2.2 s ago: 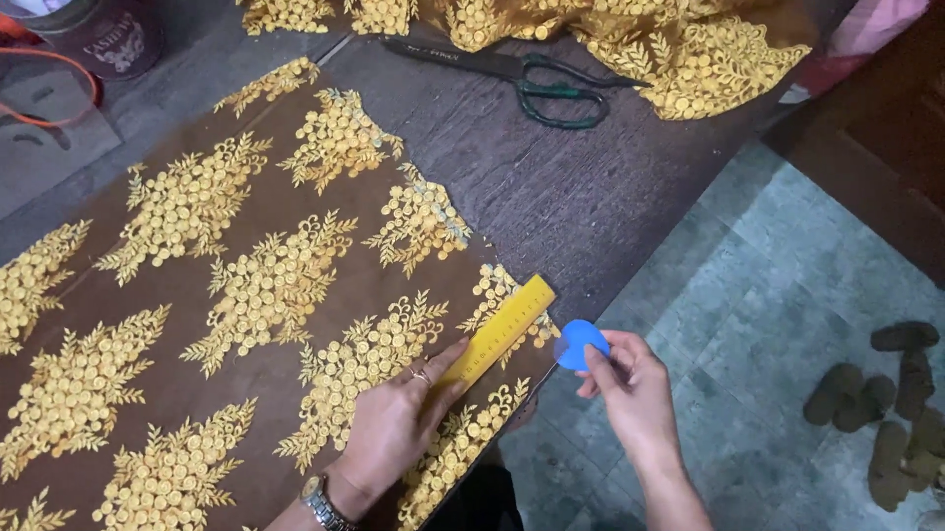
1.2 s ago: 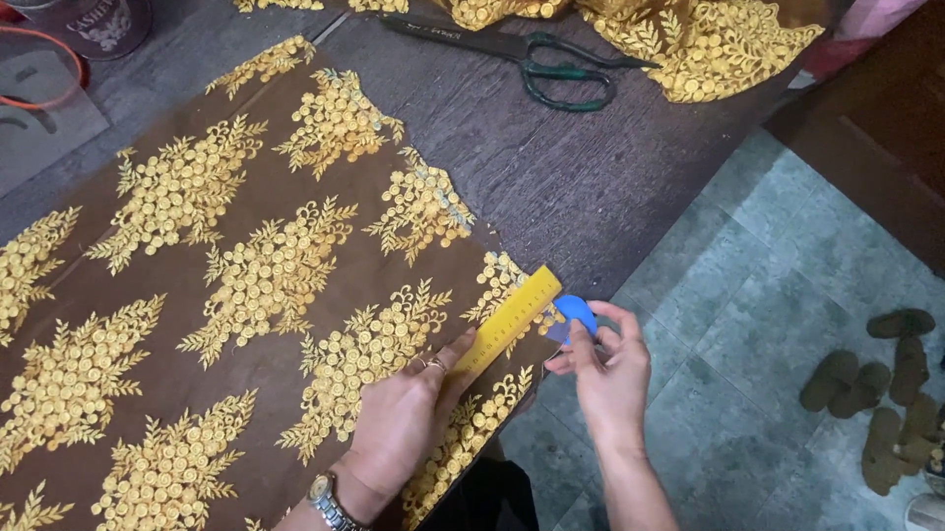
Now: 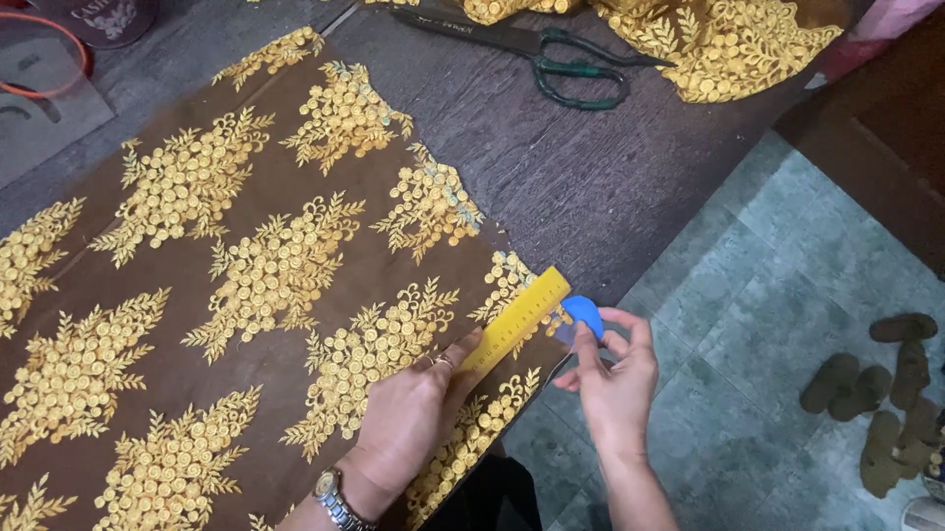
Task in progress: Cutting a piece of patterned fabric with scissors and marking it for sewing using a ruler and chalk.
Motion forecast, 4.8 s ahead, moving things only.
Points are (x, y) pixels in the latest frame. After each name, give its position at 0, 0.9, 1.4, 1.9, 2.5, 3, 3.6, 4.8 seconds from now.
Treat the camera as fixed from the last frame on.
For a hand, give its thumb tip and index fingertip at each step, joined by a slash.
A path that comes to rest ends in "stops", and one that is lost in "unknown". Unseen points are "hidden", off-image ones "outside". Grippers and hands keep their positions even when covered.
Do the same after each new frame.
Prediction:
yellow ruler: (508, 329) (507, 331) (477, 308) (477, 306) (477, 305) (479, 304) (480, 303) (443, 272)
blue tailor's chalk: (580, 319) (568, 334) (585, 322) (579, 305) (572, 291) (558, 286) (556, 303) (552, 268)
left hand: (478, 376)/(476, 333) (480, 379)/(477, 336) (446, 363)/(445, 317) (445, 358)/(445, 315) (446, 356)/(447, 315) (445, 357)/(446, 315) (448, 356)/(444, 316) (407, 318)/(415, 279)
right hand: (579, 326)/(596, 317) (575, 341)/(587, 324) (592, 325)/(601, 314) (582, 312)/(594, 302) (575, 299)/(585, 290) (561, 294)/(572, 287) (544, 313)/(557, 300) (553, 280)/(567, 268)

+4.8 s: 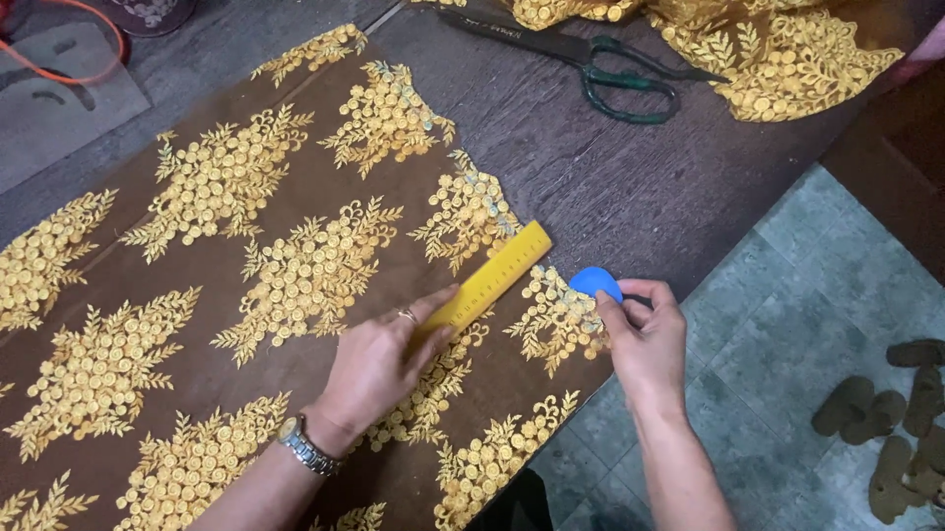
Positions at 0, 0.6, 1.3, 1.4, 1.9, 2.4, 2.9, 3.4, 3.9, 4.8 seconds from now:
yellow ruler: (484, 285) (486, 288) (488, 286) (488, 285) (491, 284) (492, 285) (491, 285) (490, 287) (490, 288) (453, 255)
blue tailor's chalk: (595, 286) (600, 260) (564, 271) (563, 271) (565, 271) (563, 269) (632, 287) (573, 277) (570, 273) (572, 268)
left hand: (445, 330)/(454, 290) (455, 340)/(461, 298) (456, 333)/(459, 296) (456, 332)/(460, 299) (456, 330)/(459, 297) (458, 332)/(461, 295) (459, 333)/(460, 294) (457, 332)/(461, 295) (456, 331)/(460, 296) (421, 292)/(424, 260)
right hand: (596, 299)/(611, 287) (607, 270)/(627, 252) (573, 272)/(586, 259) (571, 272)/(585, 258) (575, 271)/(589, 258) (570, 271)/(584, 256) (644, 290)/(655, 283) (575, 292)/(586, 281) (573, 286)/(581, 278) (577, 279)/(585, 271)

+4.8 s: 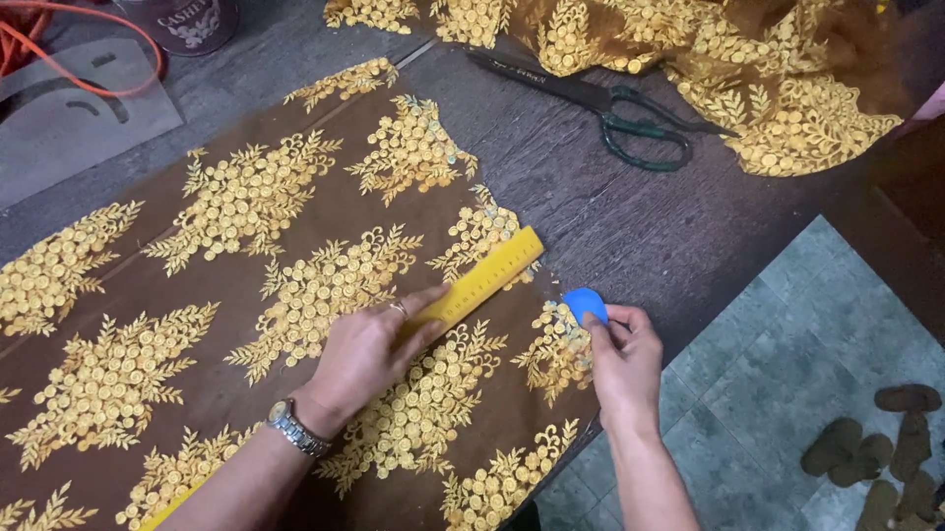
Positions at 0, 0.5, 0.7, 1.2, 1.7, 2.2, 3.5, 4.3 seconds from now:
yellow ruler: (471, 288) (475, 292) (475, 291) (475, 290) (475, 289) (474, 289) (445, 264) (444, 260)
blue tailor's chalk: (585, 307) (607, 275) (578, 278) (550, 278) (555, 297) (551, 336) (558, 292) (542, 255)
left hand: (438, 323)/(442, 291) (444, 329)/(449, 295) (443, 330)/(450, 296) (442, 329)/(451, 295) (439, 328)/(448, 293) (446, 318)/(452, 293) (416, 300)/(422, 269) (414, 293)/(424, 261)
right hand: (589, 317)/(597, 309) (614, 285)/(632, 268) (586, 285)/(605, 261) (559, 281)/(571, 263) (566, 302)/(580, 279) (552, 345)/(550, 329) (561, 301)/(573, 288) (550, 257)/(570, 238)

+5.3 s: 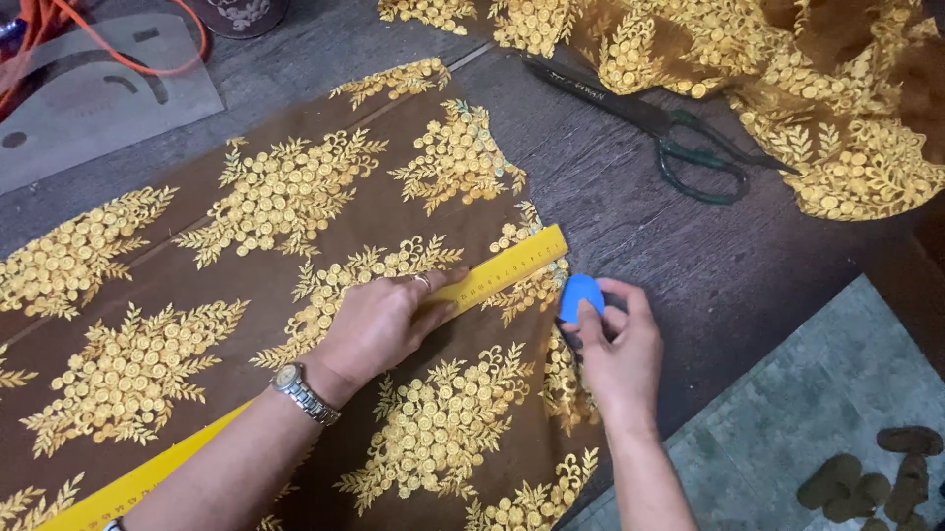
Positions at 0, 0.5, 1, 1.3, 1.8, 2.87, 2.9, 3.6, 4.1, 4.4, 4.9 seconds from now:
yellow ruler: (486, 276) (485, 276) (485, 276) (486, 277) (485, 277) (483, 276) (483, 276) (484, 276) (453, 237) (463, 241) (464, 241)
blue tailor's chalk: (580, 299) (634, 385) (600, 324) (606, 330) (583, 281) (581, 275) (582, 274) (585, 274) (587, 276) (584, 271) (583, 261)
left hand: (455, 307)/(465, 275) (455, 306)/(466, 278) (451, 308)/(463, 276) (455, 307)/(464, 279) (448, 309)/(461, 279) (451, 308)/(449, 294) (451, 309)/(448, 295) (453, 308)/(455, 290) (424, 268)/(431, 238) (432, 270)/(445, 239) (434, 268)/(449, 239)
right hand: (584, 308)/(596, 284) (651, 392)/(654, 379) (610, 339)/(622, 328) (617, 341)/(626, 332) (584, 289)/(594, 286) (582, 288)/(588, 289) (583, 288)/(590, 288) (586, 285)/(594, 284) (588, 286)/(595, 287) (586, 284)/(594, 285) (583, 273)/(592, 274)

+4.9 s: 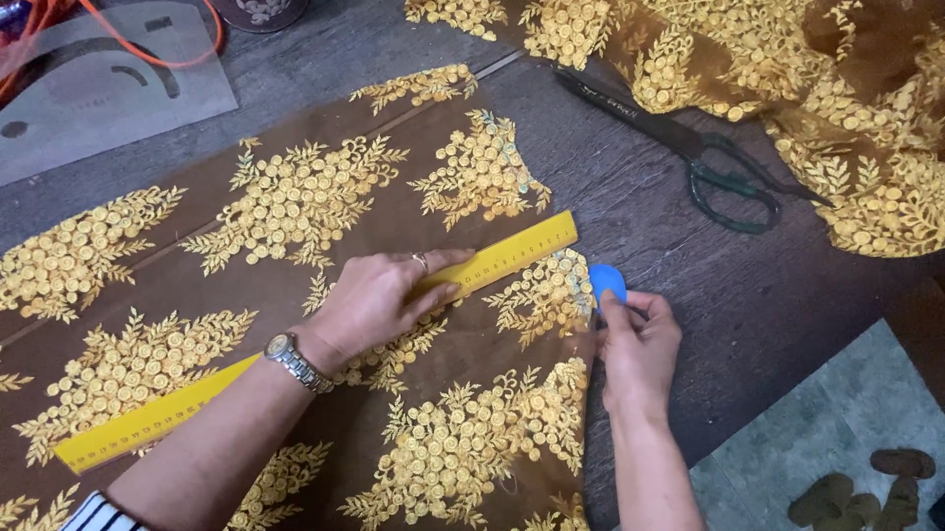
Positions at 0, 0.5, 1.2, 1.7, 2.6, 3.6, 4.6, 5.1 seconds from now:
yellow ruler: (487, 261) (488, 263) (487, 262) (488, 263) (453, 218) (460, 224) stops
blue tailor's chalk: (607, 285) (604, 276) (590, 265) (598, 262) (600, 266) (559, 220) (647, 262) (577, 245)
left hand: (455, 289)/(471, 258) (455, 289)/(468, 262) (455, 288)/(462, 267) (454, 288)/(458, 269) (426, 239)/(438, 211) (435, 246)/(446, 225) (440, 244)/(452, 218) (436, 247)/(443, 228)
right hand: (606, 298)/(615, 299) (606, 289)/(614, 291) (592, 279)/(599, 280) (600, 274)/(612, 275) (602, 275)/(612, 279) (570, 221)/(589, 205) (660, 269)/(673, 263) (581, 261)/(591, 253)

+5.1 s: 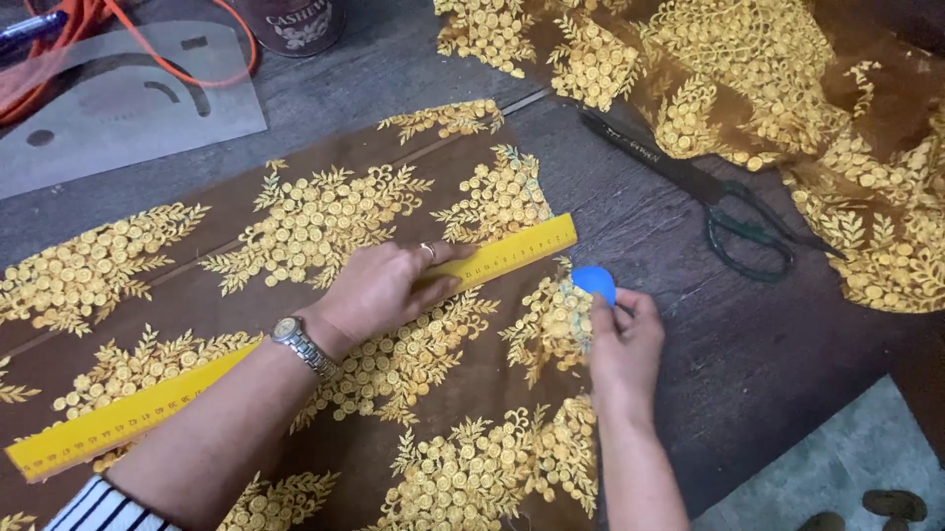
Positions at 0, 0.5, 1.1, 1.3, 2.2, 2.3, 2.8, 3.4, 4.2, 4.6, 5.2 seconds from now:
yellow ruler: (480, 264) (481, 260) (481, 260) (461, 233) (461, 234) (460, 233) (461, 233) (464, 221) (462, 221) (459, 227) (422, 175)
blue tailor's chalk: (594, 285) (582, 267) (577, 271) (594, 270) (620, 277) (631, 310) (525, 323) (566, 243) (543, 251) (591, 245) (659, 192)
cut panel of brown fabric with gold embroidery: (362, 366) (362, 366) (362, 366) (362, 366) (362, 366) (362, 366) (359, 359) (346, 354) stops
left hand: (456, 282)/(463, 262) (457, 280)/(453, 273) (456, 278)/(453, 270) (438, 250)/(447, 228) (441, 251)/(457, 219) (442, 251)/(459, 222) (442, 251)/(455, 224) (436, 248)/(440, 230) (431, 245)/(440, 226) (453, 245)/(461, 223) (428, 217)/(422, 209)
right hand: (597, 302)/(607, 294) (580, 278)/(590, 276) (585, 297)/(582, 289) (602, 283)/(608, 282) (631, 287)/(634, 292) (644, 321)/(651, 321) (537, 334)/(540, 337) (572, 252)/(588, 248) (544, 252)/(554, 252) (603, 250)/(604, 245) (673, 198)/(662, 199)

